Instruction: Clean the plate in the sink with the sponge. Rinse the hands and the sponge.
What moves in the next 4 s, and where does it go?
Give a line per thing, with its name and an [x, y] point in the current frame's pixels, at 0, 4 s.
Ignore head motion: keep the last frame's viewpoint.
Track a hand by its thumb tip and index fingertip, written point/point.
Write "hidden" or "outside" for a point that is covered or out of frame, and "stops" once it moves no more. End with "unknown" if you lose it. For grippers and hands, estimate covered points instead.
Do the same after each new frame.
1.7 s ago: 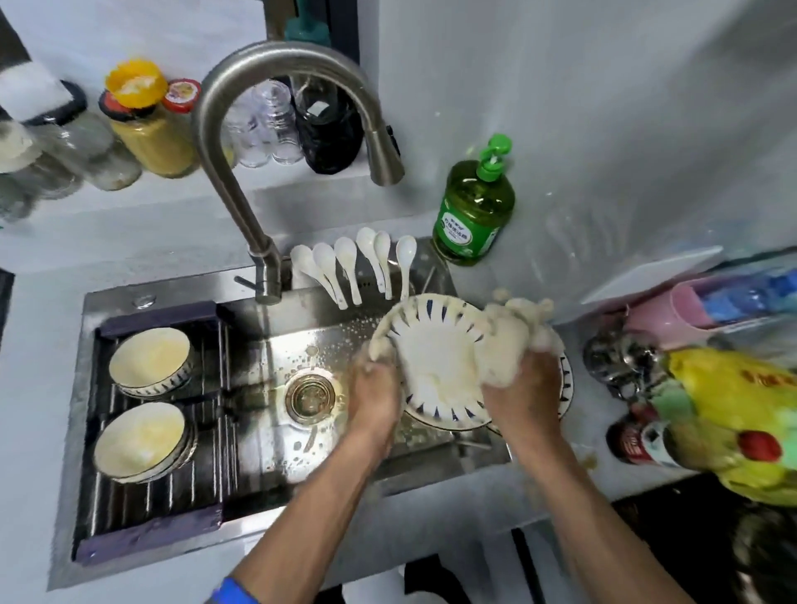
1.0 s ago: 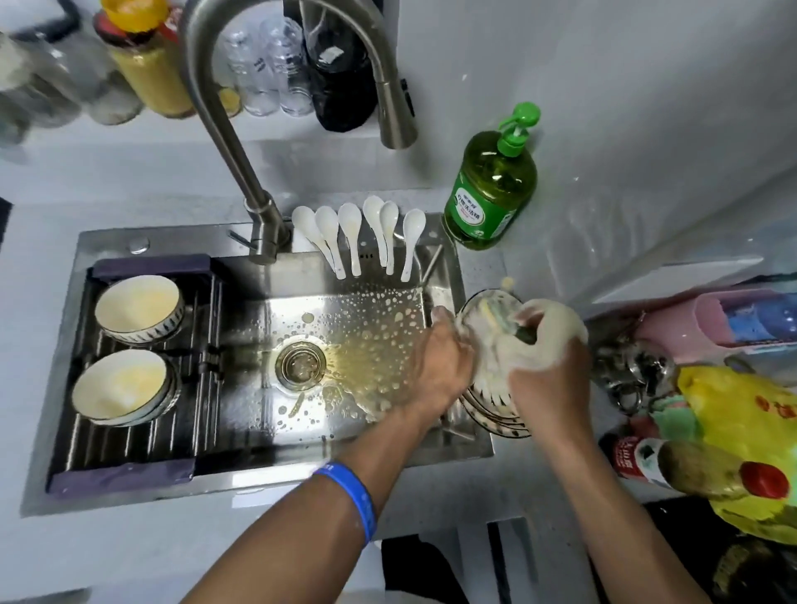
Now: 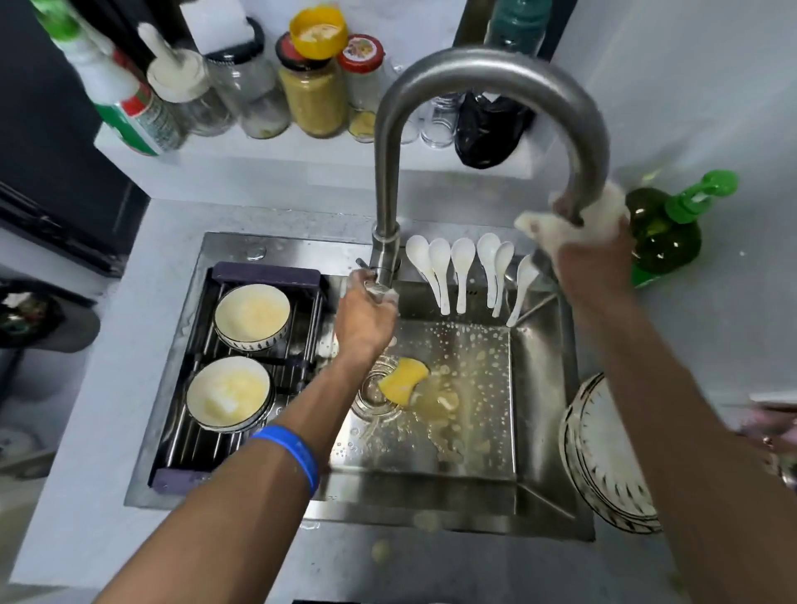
curved steel faucet: [498, 72] [466, 232]
right hand: [520, 238]/[545, 235] [426, 354]/[408, 369]

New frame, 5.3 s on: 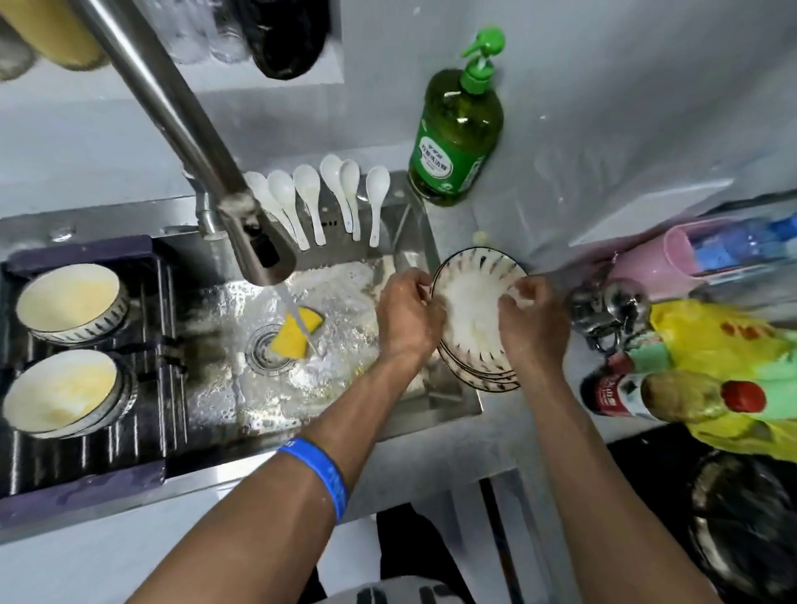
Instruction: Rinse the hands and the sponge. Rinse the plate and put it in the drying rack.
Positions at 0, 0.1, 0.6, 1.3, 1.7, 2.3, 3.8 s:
white plate with blue striped rim: [479, 309] [488, 310] [508, 307] [312, 299] [271, 312] [268, 318] [250, 314]
curved steel faucet: [168, 106] [168, 106] [168, 106] [168, 106] [168, 106] [218, 66] [333, 213]
left hand: [436, 298]/[430, 286] [431, 300]/[430, 286] [463, 304]/[465, 293] [276, 308]/[290, 308] [232, 310]/[251, 313] [165, 219]/[172, 233] [218, 319]/[228, 318]
right hand: [507, 300]/[514, 288] [517, 318]/[533, 306] [547, 330]/[543, 321] [382, 296]/[372, 266] [342, 318]/[340, 294] [340, 324]/[336, 299] [317, 331]/[310, 316]

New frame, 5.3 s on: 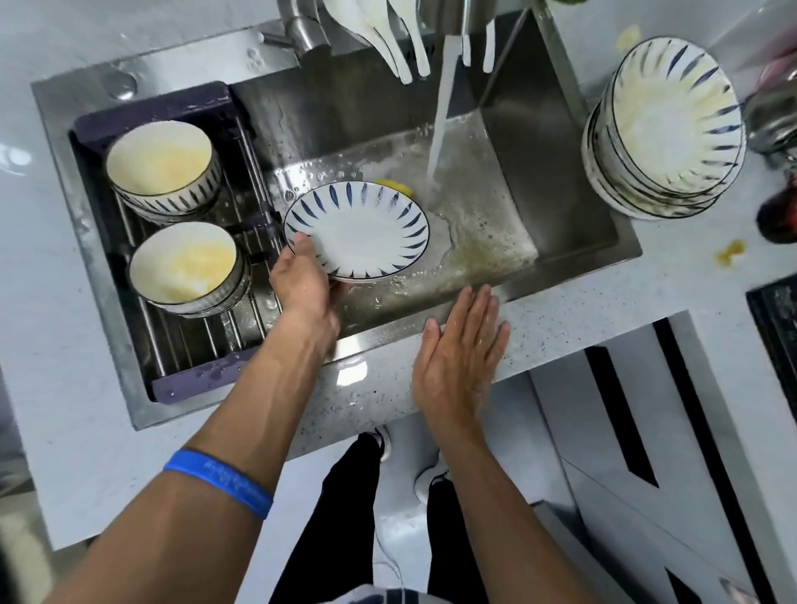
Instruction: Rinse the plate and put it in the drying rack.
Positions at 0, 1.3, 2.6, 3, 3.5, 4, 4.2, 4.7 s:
white plate with blue striped rim: [357, 230] [348, 205] [421, 139] [401, 148] [371, 134] [456, 138] [446, 119] [413, 168]
left hand: [302, 236]/[317, 232] [297, 217]/[308, 218] [373, 163]/[381, 163] [348, 151]/[356, 154] [327, 164]/[320, 152] [466, 52]/[446, 71] [382, 82]/[390, 114] [437, 207]/[432, 194]
right hand: [436, 316]/[476, 288] [416, 235]/[432, 212] [470, 112]/[458, 99] [431, 198]/[398, 169] [388, 123]/[385, 111] [500, 113]/[478, 100] [504, 100]/[482, 92] [446, 151]/[414, 163]

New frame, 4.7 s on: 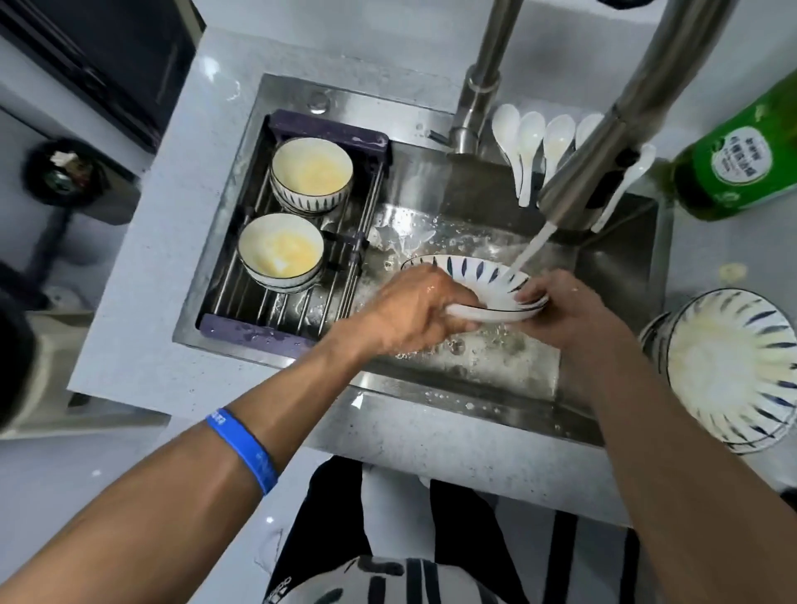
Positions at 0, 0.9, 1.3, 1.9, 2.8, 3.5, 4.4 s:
white plate with blue striped rim: [479, 286] [507, 269] [513, 262] [530, 273] [487, 271] [522, 283] [501, 277]
left hand: [477, 330]/[480, 316] [448, 249]/[462, 264] [481, 260]/[478, 267] [457, 236]/[475, 241] [452, 256]/[436, 260] [506, 241]/[480, 217] [452, 247]/[472, 258]
right hand: [513, 288]/[486, 278] [481, 281]/[493, 235] [569, 268]/[558, 252] [487, 261]/[493, 228] [537, 258]/[529, 271] [544, 302]/[546, 288] [474, 273]/[484, 230]

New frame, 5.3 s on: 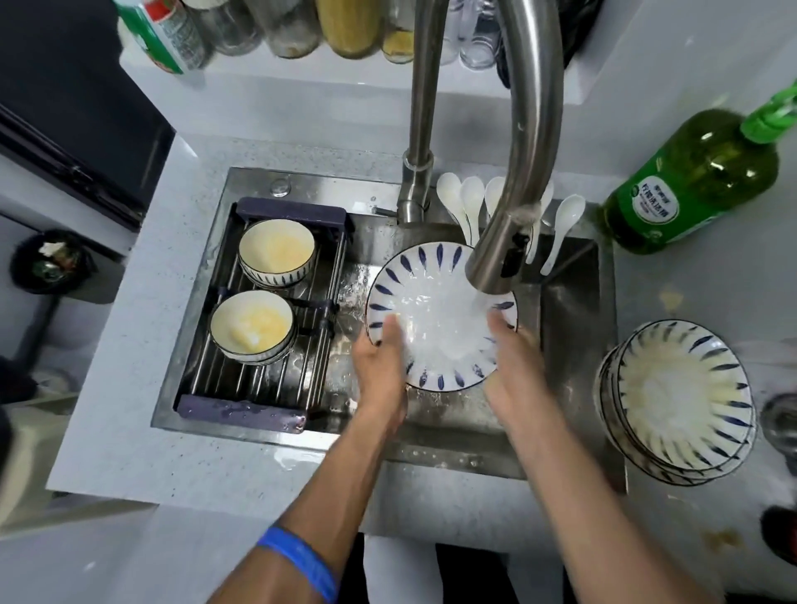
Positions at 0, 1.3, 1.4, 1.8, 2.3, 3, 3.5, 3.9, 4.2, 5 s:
white plate with blue striped rim: [441, 316] [473, 334] [487, 333] [436, 314] [447, 317] [465, 310] [475, 317] [480, 322] [453, 319] [436, 323]
left hand: [403, 305]/[385, 314] [529, 312]/[517, 286] [521, 288]/[491, 276] [423, 296]/[415, 286] [407, 313]/[375, 294] [423, 272]/[395, 268] [429, 304]/[425, 312] [431, 305]/[426, 315] [400, 304]/[416, 311] [390, 291]/[402, 298]
right hand: [487, 308]/[483, 310] [505, 337]/[484, 326] [516, 341]/[496, 328] [485, 309]/[471, 312] [471, 347]/[470, 320] [513, 298]/[509, 297] [517, 319]/[514, 301] [524, 314]/[519, 306] [488, 336]/[485, 292] [463, 274]/[479, 274]

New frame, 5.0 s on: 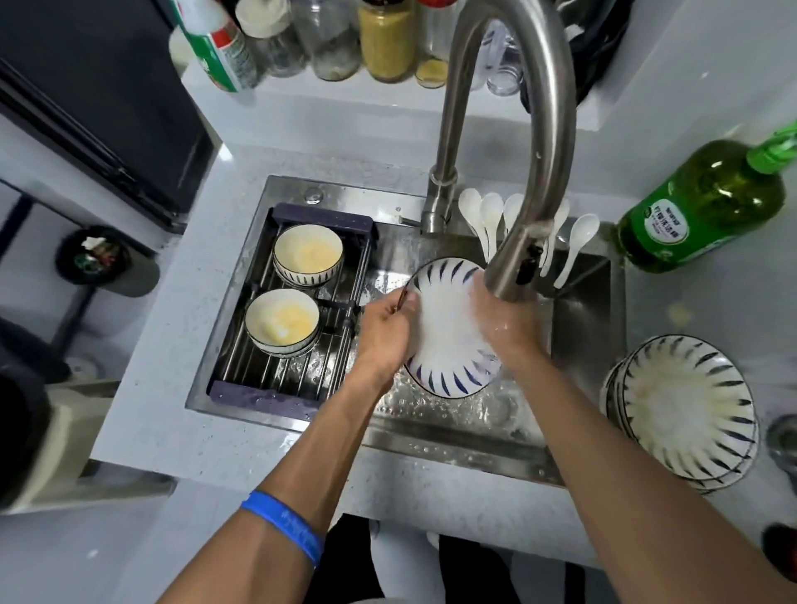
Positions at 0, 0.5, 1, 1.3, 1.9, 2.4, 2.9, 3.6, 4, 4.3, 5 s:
white plate with blue striped rim: [451, 328] [485, 313] [454, 306] [484, 306] [466, 338] [479, 331] [469, 306] [430, 289] [256, 177] [258, 167] [342, 196]
left hand: [410, 295]/[420, 303] [440, 315]/[441, 309] [420, 310]/[414, 308] [436, 309]/[434, 297] [411, 318]/[426, 304] [488, 287]/[478, 273] [453, 328]/[454, 316] [367, 299]/[362, 264] [252, 231]/[232, 213] [255, 213]/[239, 197] [572, 394]/[587, 387]
right hand: [478, 284]/[492, 285] [514, 339]/[522, 320] [508, 310]/[510, 307] [511, 310]/[508, 299] [441, 398]/[443, 350] [498, 339]/[486, 320] [453, 364]/[441, 331] [473, 315]/[467, 314] [460, 324]/[447, 317] [453, 320]/[455, 323] [732, 431]/[746, 423]

